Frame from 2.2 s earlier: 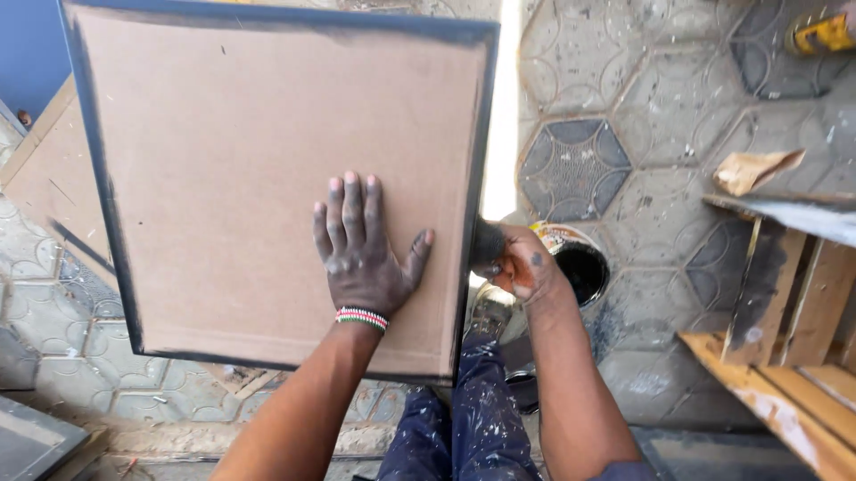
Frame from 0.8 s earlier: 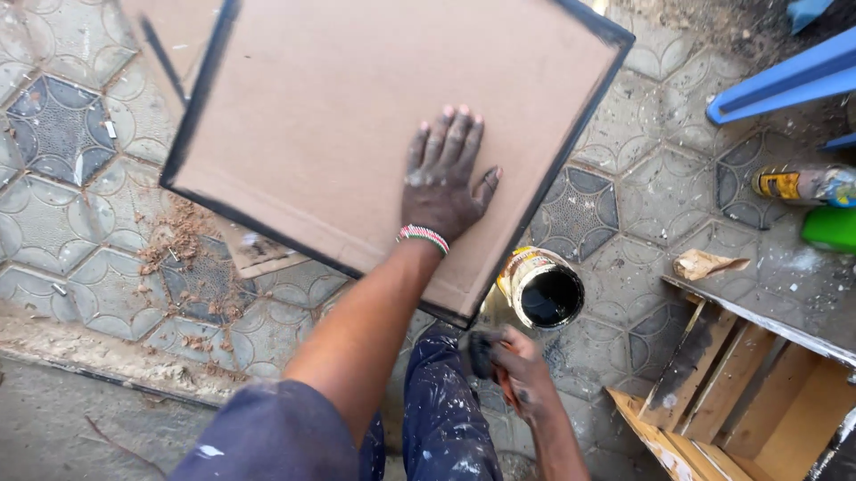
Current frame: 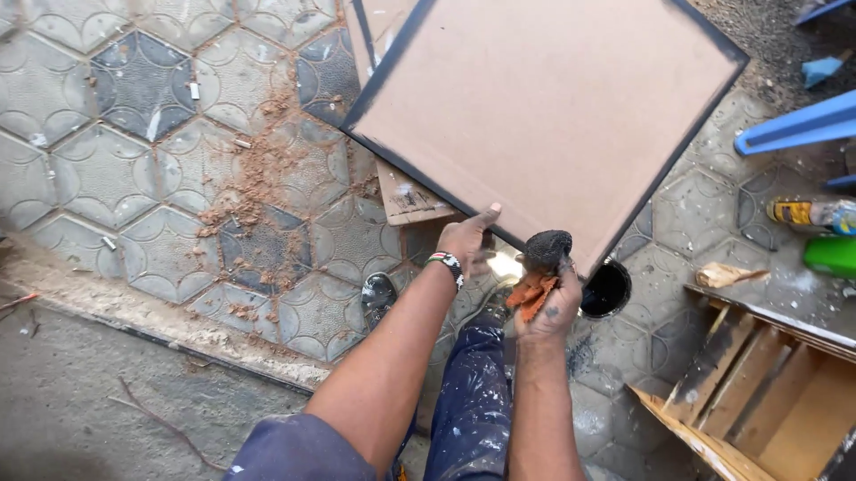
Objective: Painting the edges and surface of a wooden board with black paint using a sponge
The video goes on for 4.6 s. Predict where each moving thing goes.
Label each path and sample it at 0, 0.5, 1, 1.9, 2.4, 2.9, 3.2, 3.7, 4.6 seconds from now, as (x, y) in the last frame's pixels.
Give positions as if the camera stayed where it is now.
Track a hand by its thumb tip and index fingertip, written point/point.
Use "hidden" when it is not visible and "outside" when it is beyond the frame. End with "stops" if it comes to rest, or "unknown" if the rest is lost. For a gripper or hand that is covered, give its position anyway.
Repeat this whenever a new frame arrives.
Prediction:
square brown board with black edges: (548, 100) (520, 148) (526, 105) (561, 93) (559, 196) stops
paint-stained orange cloth sponge: (540, 267) (558, 291) (686, 203) (722, 163) (602, 304) (581, 290) (577, 293) (572, 299) (570, 296)
left hand: (499, 207)/(486, 226) (490, 264)/(467, 274) (601, 219)/(605, 219) (622, 216)/(619, 211) (621, 290)/(606, 283) (605, 298)/(594, 295) (596, 293)/(585, 294) (588, 289)/(577, 288) (595, 284)/(584, 287)
right hand: (554, 261)/(547, 257) (582, 284)/(572, 280) (712, 185)/(703, 177) (743, 149)/(738, 136) (611, 297)/(614, 299) (587, 284)/(581, 285) (582, 290)/(581, 285) (575, 291)/(573, 291) (576, 291)/(574, 292)

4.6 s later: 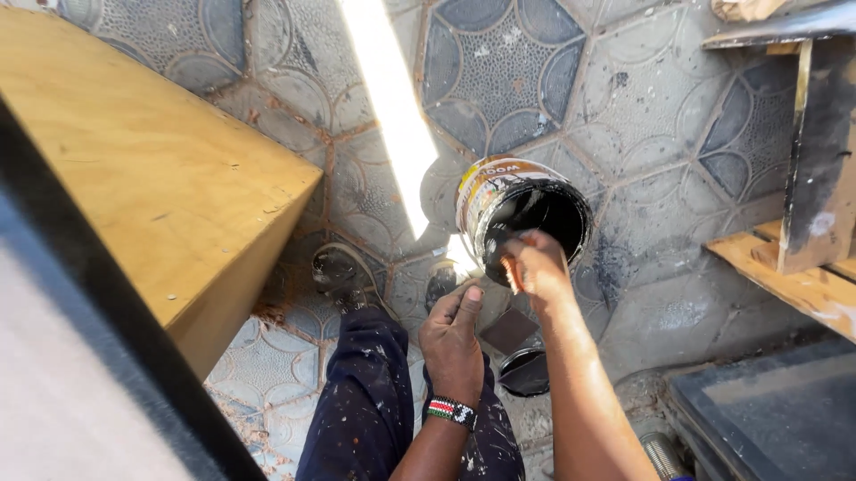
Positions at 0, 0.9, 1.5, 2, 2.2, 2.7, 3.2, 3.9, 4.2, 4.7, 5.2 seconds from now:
square brown board with black edges: (67, 374) (67, 374) (67, 374) outside outside hidden outside outside outside outside outside
paint-stained orange cloth sponge: (503, 257) (511, 288) hidden hidden hidden outside (190, 200) outside outside hidden outside
left hand: (476, 291)/(478, 285) (492, 371)/(522, 371) unknown
right hand: (505, 243)/(506, 243) (521, 282)/(522, 289) unknown

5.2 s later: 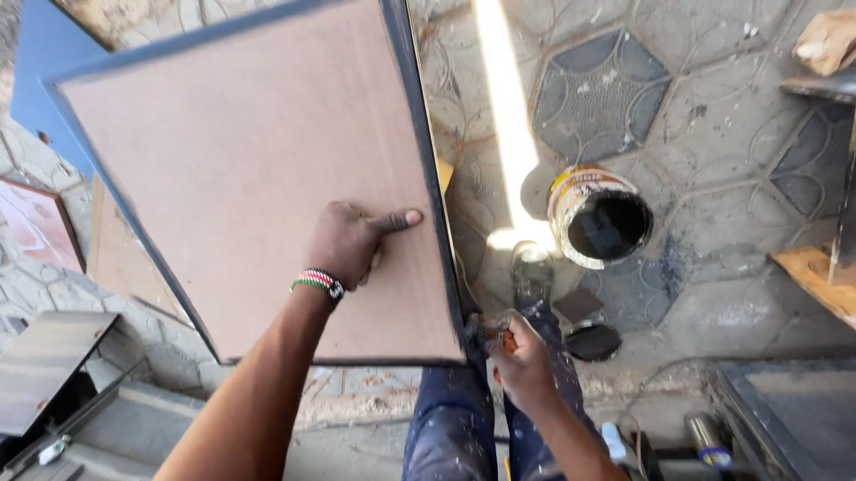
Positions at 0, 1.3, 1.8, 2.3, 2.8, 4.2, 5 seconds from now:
square brown board with black edges: (274, 187) (270, 210) (270, 217) (282, 213) (282, 217) (295, 204) (293, 208)
paint-stained orange cloth sponge: (490, 334) (504, 367) (489, 350) (441, 64) (467, 314) (453, 76) (517, 320)
left hand: (421, 210)/(376, 251) (423, 292)/(380, 317) (424, 298)/(382, 325) (422, 299)/(384, 335) (414, 273)/(382, 319) (420, 276)/(388, 312) (383, 259)/(379, 302)
right hand: (483, 329)/(483, 332) (502, 368)/(503, 361) (482, 350)/(483, 337) (435, 47)/(452, 62) (464, 324)/(487, 325) (425, 42)/(430, 44) (521, 308)/(507, 320)

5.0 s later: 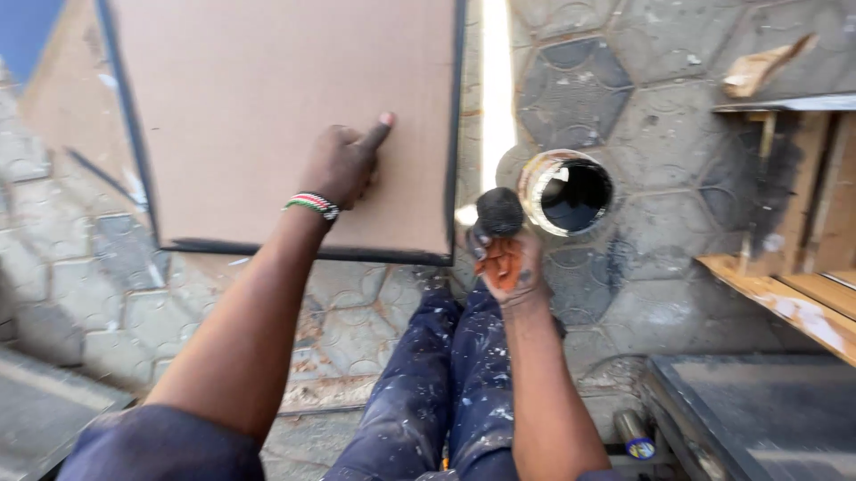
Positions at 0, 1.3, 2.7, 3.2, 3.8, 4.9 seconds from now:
square brown board with black edges: (288, 100) (266, 96) (266, 96) (266, 96) hidden hidden
paint-stained orange cloth sponge: (500, 232) (686, 318) hidden hidden hidden hidden
left hand: (394, 118)/(377, 170) (531, 251)/(518, 231) unknown
right hand: (505, 221)/(490, 231) (700, 305)/(699, 301) unknown

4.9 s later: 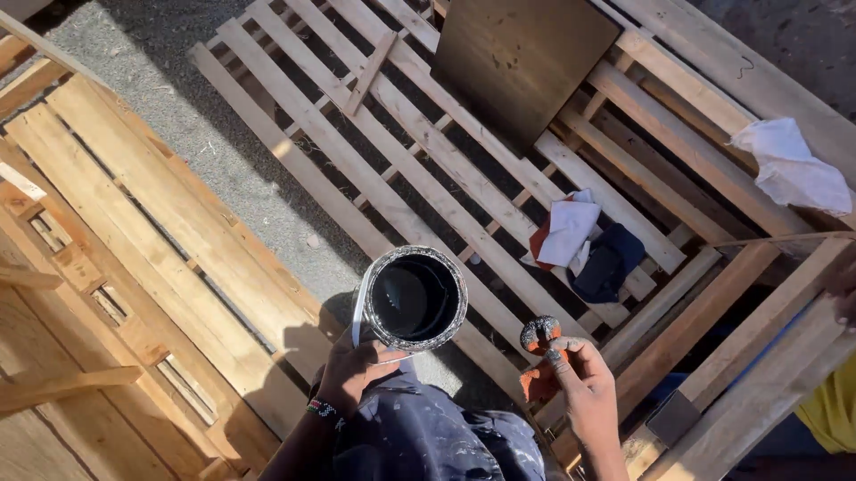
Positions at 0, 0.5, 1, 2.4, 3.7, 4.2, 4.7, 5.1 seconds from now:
paint-stained orange cloth sponge: (539, 350) (455, 248) (407, 202) (456, 183) (429, 177) (416, 170) (406, 171) (416, 169)
open can of black paint: (412, 299) (373, 203) (395, 181) (451, 171) (419, 167) stops
left hand: (382, 355)/(382, 345) (329, 236)/(345, 238) (356, 188)/(368, 181) (414, 168)/(431, 160) (375, 154)/(401, 143) stops
right hand: (558, 365)/(550, 360) (467, 245)/(463, 246) (417, 211)/(418, 202) (448, 177)/(460, 175) (424, 173)/(433, 177) (419, 166)/(419, 163) (411, 161)/(408, 164) (420, 167)/(419, 164)

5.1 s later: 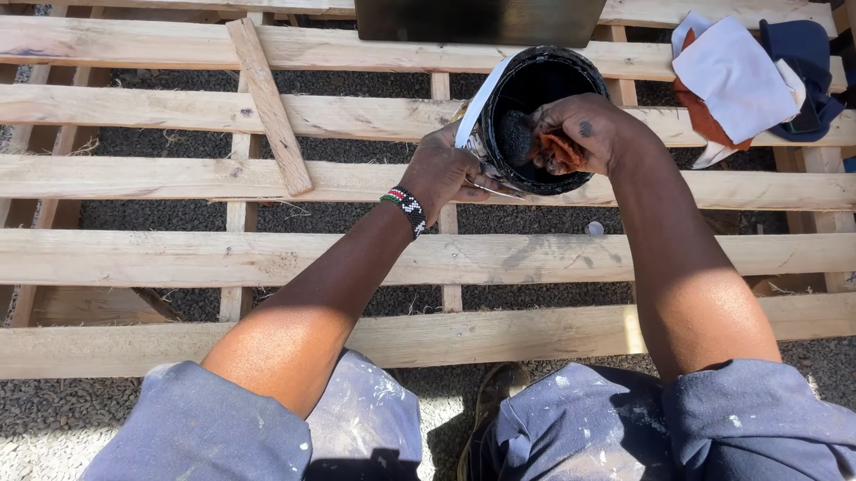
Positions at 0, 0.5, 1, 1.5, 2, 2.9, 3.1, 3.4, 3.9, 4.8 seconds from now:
paint-stained orange cloth sponge: (534, 142) (533, 152) (525, 86) (382, 49) (334, 106) (467, 75) (528, 50) (541, 55) outside outside
open can of black paint: (538, 123) (541, 125) (496, 109) (264, 47) (159, 101) (163, 132) stops
left hand: (476, 172)/(482, 116) (479, 170)/(473, 120) (453, 152)/(447, 126) (243, 119)/(224, 91) (152, 149)/(163, 150) (264, 148)/(270, 153) (399, 67)/(414, 70) (450, 37)/(457, 48) (478, 115)/(446, 77) (461, 84)/(453, 67)
right hand: (543, 132)/(533, 130) (531, 131)/(528, 145) (535, 70)/(522, 64) (394, 42)/(392, 40) (343, 100)/(346, 98) (473, 62)/(463, 56) (536, 38)/(531, 34) (549, 57)/(547, 50) outside outside

